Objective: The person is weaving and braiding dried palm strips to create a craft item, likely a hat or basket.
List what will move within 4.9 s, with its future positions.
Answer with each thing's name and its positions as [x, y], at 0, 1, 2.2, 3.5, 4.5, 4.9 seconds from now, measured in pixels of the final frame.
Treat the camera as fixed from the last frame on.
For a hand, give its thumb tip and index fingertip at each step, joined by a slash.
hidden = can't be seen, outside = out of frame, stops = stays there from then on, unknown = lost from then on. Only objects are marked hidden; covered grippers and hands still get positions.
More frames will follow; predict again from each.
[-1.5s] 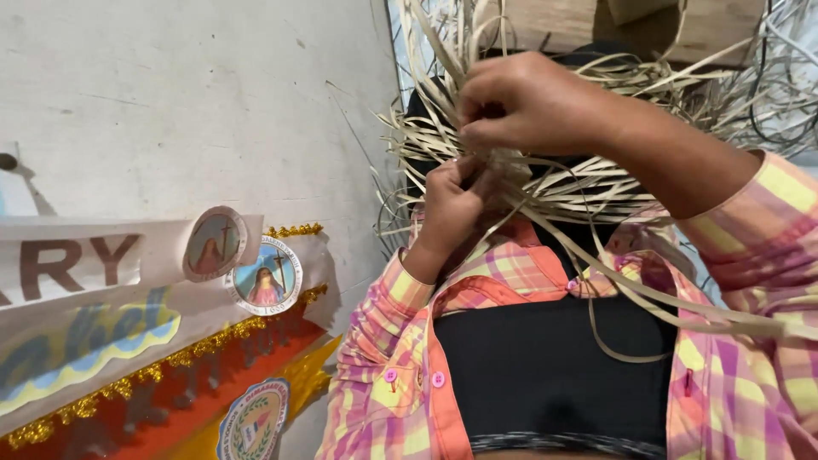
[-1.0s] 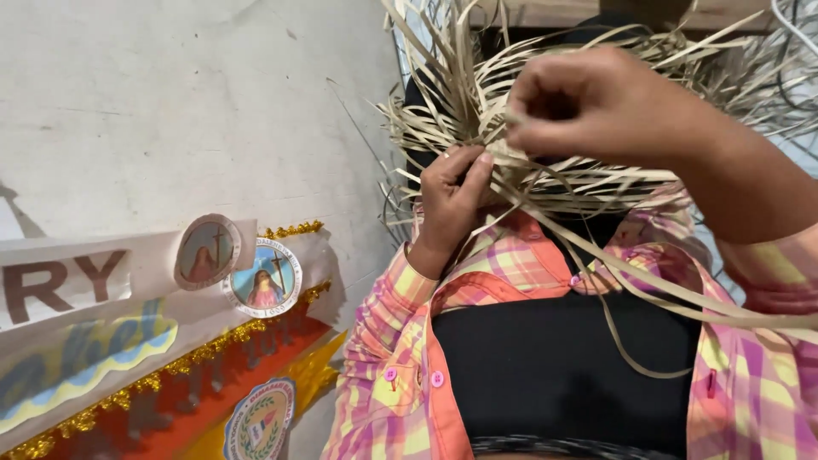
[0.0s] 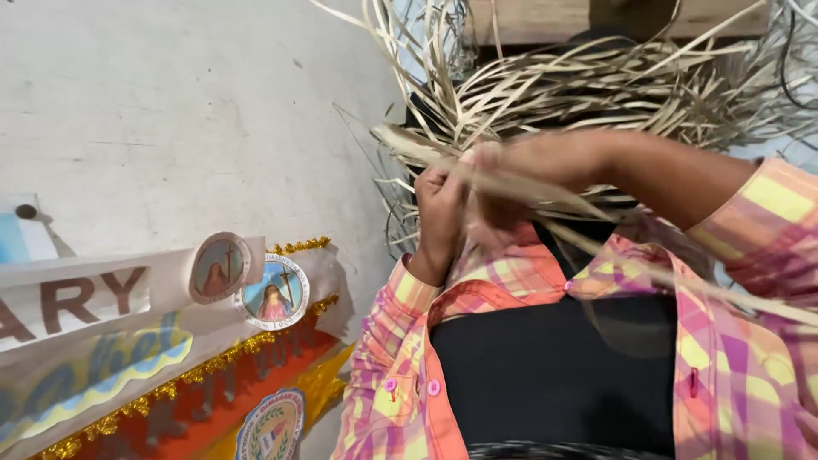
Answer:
partly woven palm-strip craft: [483, 156] [485, 159] [488, 164] [496, 145] [493, 151] [497, 137]
left hand: [468, 162]/[478, 168] [458, 159]/[477, 161] [463, 186]/[471, 176] [469, 164]/[478, 174] [419, 200]/[402, 172] [521, 211]/[461, 127]
right hand: [494, 145]/[513, 203] [504, 150]/[500, 142] [457, 148]/[448, 143] [500, 194]/[521, 175] [513, 174]/[520, 171] [524, 170]/[553, 167]

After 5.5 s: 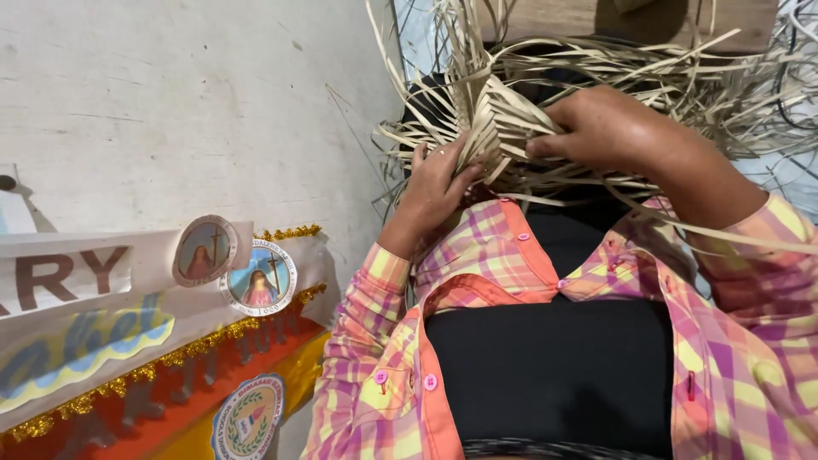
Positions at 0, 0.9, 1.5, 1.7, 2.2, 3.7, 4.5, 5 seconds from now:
partly woven palm-strip craft: [493, 118] [477, 96] [473, 94] [470, 85] [470, 82] [460, 110] [434, 99] [442, 103]
left hand: [479, 168]/[471, 130] [450, 158]/[447, 145] [521, 232]/[550, 207] [529, 214]/[543, 191] [514, 249]/[552, 249] [408, 86]/[410, 89] [392, 84]/[402, 84] [401, 101]/[407, 114]
right hand: [533, 153]/[560, 148] [513, 113]/[524, 118] [500, 103]/[530, 100] [499, 91]/[530, 80] [498, 77]/[508, 55] [486, 166]/[504, 154] [449, 184]/[477, 99] [499, 109]/[486, 78]

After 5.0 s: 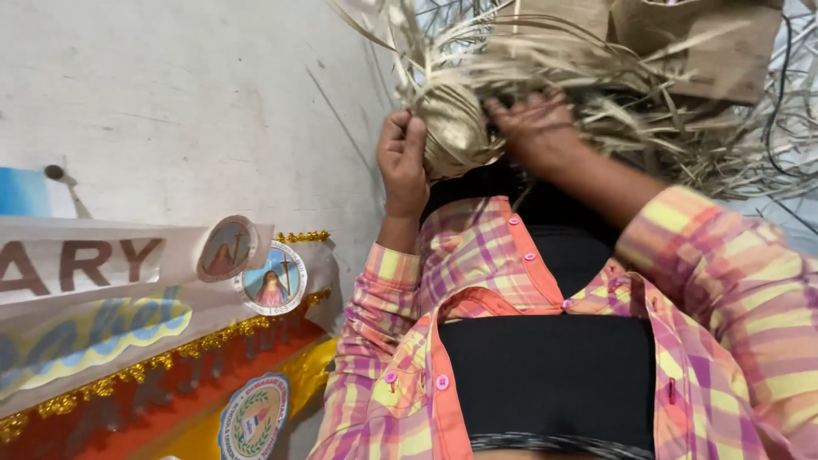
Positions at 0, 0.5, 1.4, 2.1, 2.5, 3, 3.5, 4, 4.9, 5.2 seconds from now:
partly woven palm-strip craft: [452, 123] [477, 153] [480, 165] [480, 157] [493, 172] [488, 167] [486, 171] [491, 165] [488, 151] [491, 147]
left hand: [416, 120]/[420, 132] [448, 158]/[444, 168] [438, 181]/[442, 160] [451, 187]/[455, 191] [474, 214]/[481, 205] [476, 206]/[475, 198] [481, 200]/[483, 205] [501, 200]/[502, 202] [496, 215]/[502, 213] [476, 206]/[481, 214]
right hand: [505, 130]/[495, 100] [559, 192]/[568, 156] [517, 194]/[520, 192] [609, 172]/[602, 159] [584, 183]/[569, 152] [512, 122]/[509, 116] [496, 146]/[511, 148] [474, 129]/[473, 105] [508, 115]/[506, 60] [537, 128]/[537, 102]

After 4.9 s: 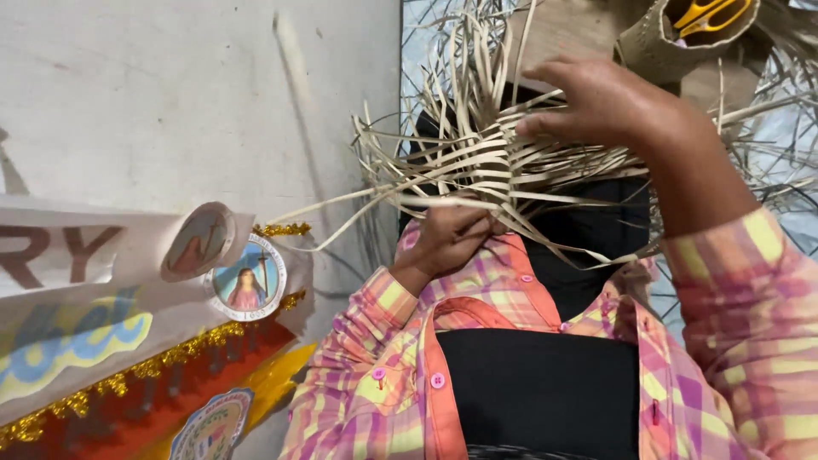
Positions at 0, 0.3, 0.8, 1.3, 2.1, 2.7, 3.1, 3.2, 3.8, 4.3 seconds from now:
left hand: [489, 225]/[495, 224] [472, 213]/[475, 221] [455, 182]/[460, 173] [444, 202]/[446, 197] [454, 214]/[458, 210] [474, 223]/[468, 226] [463, 202]/[465, 212] [464, 193]/[465, 195] [476, 195]/[469, 185] [483, 193]/[479, 188]
right hand: [522, 128]/[525, 73] [547, 146]/[545, 121] [583, 227]/[577, 176] [624, 276]/[611, 261] [550, 47]/[545, 67] [415, 184]/[406, 152] [437, 38]/[467, 58] [489, 63]/[504, 58] [498, 198]/[494, 187] [486, 174]/[479, 174]

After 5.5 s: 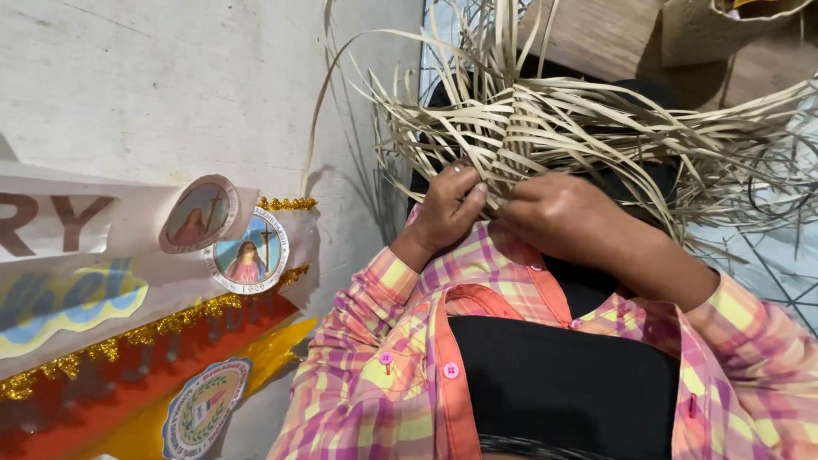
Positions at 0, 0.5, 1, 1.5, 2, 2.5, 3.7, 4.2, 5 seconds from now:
left hand: [487, 186]/[472, 203] [448, 162]/[445, 166] [485, 197]/[472, 177] [488, 213]/[491, 210] [440, 183]/[451, 170] [468, 209]/[464, 213] [462, 212]/[469, 212] [465, 216]/[482, 209] [457, 198]/[450, 203]
right hand: [507, 224]/[524, 222] [513, 215]/[536, 211] [513, 213]/[531, 209] [577, 100]/[586, 96] [580, 165]/[579, 155] [579, 89]/[585, 86] [556, 139]/[546, 129] [550, 123]/[540, 120] [573, 134]/[553, 127]

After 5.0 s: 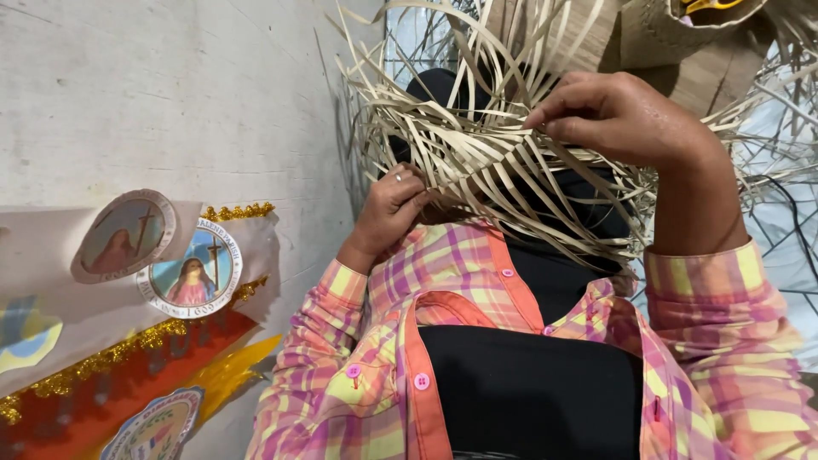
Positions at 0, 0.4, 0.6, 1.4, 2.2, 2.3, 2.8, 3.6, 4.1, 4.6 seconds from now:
left hand: [433, 197]/[425, 202] [431, 195]/[427, 200] [432, 195]/[429, 199] [435, 199]/[434, 196] [439, 202]/[441, 183] [444, 203]/[445, 187] [444, 198]/[443, 195] [442, 198]/[441, 195] [441, 200]/[440, 196] [450, 197]/[433, 202]
right hand: [554, 134]/[534, 126] [534, 138]/[531, 122] [530, 136]/[529, 121] [521, 126]/[525, 119] [516, 119]/[520, 113] [518, 122]/[522, 116] [524, 129]/[528, 124] [517, 145]/[529, 131] stops

